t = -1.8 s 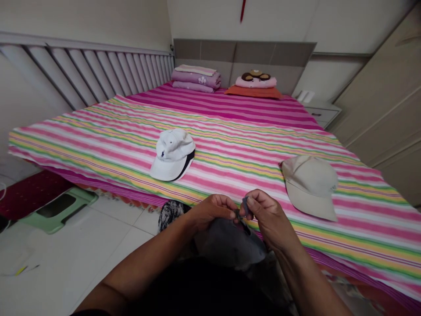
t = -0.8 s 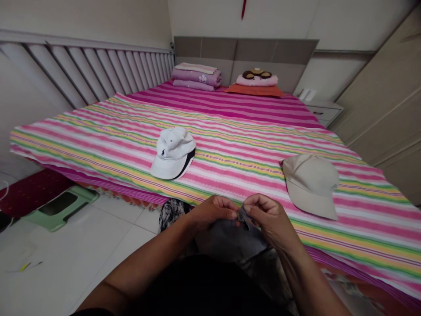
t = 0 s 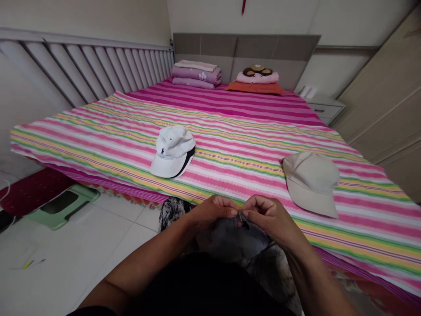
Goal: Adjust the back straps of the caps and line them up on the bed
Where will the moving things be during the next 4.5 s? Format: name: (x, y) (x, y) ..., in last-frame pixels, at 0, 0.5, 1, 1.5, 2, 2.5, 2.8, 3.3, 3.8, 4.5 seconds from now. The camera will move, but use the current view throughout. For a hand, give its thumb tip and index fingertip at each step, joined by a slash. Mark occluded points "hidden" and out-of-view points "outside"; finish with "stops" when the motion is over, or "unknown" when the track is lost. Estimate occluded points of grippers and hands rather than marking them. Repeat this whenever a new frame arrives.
left hand: (236, 213)/(242, 212) (238, 214)/(242, 215) (237, 206)/(238, 208) (235, 203)/(238, 206) (240, 203)/(241, 205) (234, 205)/(241, 205) (232, 202)/(232, 200) (235, 224)/(232, 208) (230, 211)/(222, 211) (235, 215)/(230, 215)
right hand: (241, 211)/(245, 214) (241, 211)/(244, 212) (237, 213)/(231, 213) (240, 211)/(235, 201) (232, 211)/(226, 212) (246, 204)/(238, 203) (243, 208)/(247, 219) (236, 216)/(234, 207) stops

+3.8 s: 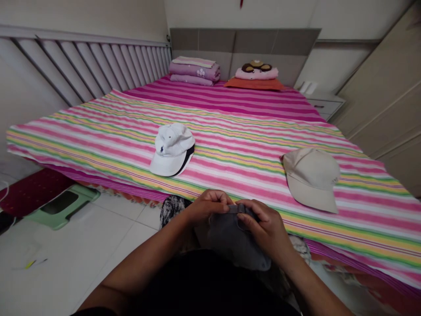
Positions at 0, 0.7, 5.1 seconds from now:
gray cap with white lettering: (236, 239) (231, 241) (243, 206)
left hand: (231, 209)/(223, 208) (236, 212)/(231, 212) (221, 185)/(225, 181)
right hand: (240, 213)/(236, 204) (240, 213)/(236, 205) (259, 213)/(253, 210)

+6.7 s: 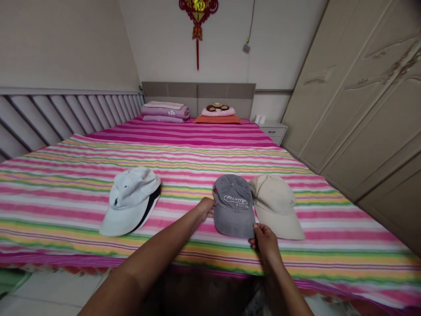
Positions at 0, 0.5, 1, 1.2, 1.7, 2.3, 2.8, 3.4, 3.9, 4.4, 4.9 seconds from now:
left hand: (218, 204)/(220, 205) (218, 195)/(217, 197) (235, 187)/(233, 185) (234, 187)/(234, 185) (234, 187)/(235, 188) (241, 179)/(243, 177) (242, 180)/(243, 178) (188, 192)/(192, 190) (100, 225)/(98, 225) (104, 229)/(104, 231) (105, 227)/(102, 231)

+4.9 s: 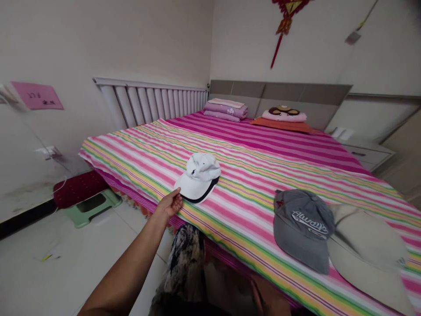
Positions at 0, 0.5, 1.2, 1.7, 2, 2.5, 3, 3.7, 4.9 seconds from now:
white cap with small logo: (198, 176) (215, 162) (256, 271) (248, 262) (249, 263) (247, 282) (243, 282) (241, 290) (235, 284)
left hand: (180, 190)/(179, 192) (201, 192)/(200, 180) (218, 222)/(231, 226) (226, 219)/(229, 210) (219, 213)/(222, 215) (234, 233)/(239, 231) (248, 233)/(245, 235) (262, 250)/(259, 250) (247, 234)/(250, 230)
right hand: (253, 287)/(246, 279) (251, 261)/(247, 251) (298, 247)/(268, 242) (298, 268)/(270, 260) (303, 278)/(282, 255) (306, 281)/(287, 272) (308, 270)/(299, 264) (264, 256)/(267, 257) (267, 248)/(273, 262)

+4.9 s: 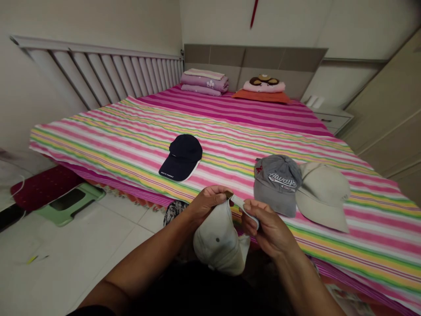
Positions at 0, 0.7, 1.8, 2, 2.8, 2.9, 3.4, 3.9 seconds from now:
left hand: (227, 197)/(230, 194) (229, 202)/(229, 195) (231, 210)/(232, 200) (231, 210)/(233, 200) stops
right hand: (244, 204)/(249, 215) (239, 203)/(243, 214) (240, 209)/(244, 217) (240, 208)/(244, 217) (236, 205)/(241, 214) (236, 205)/(241, 215) stops

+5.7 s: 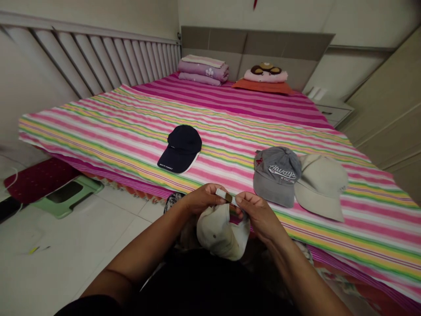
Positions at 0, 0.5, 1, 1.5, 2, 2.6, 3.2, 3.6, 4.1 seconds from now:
white cap with small logo: (222, 230) (222, 229) (222, 228) (222, 230) (223, 230) (229, 230) stops
left hand: (226, 202)/(228, 197) (229, 200)/(228, 198) (225, 201)/(225, 195) (228, 202)/(228, 199) (225, 189)/(227, 198) (231, 197)/(232, 200) (231, 198)/(232, 197) (232, 198)/(232, 196) (230, 186)/(234, 194)
right hand: (235, 197)/(236, 205) (234, 199)/(237, 204) (235, 203)/(237, 197) (232, 205)/(237, 200) (232, 202)/(235, 197) (235, 201)/(238, 195) (236, 194)/(240, 193) stops

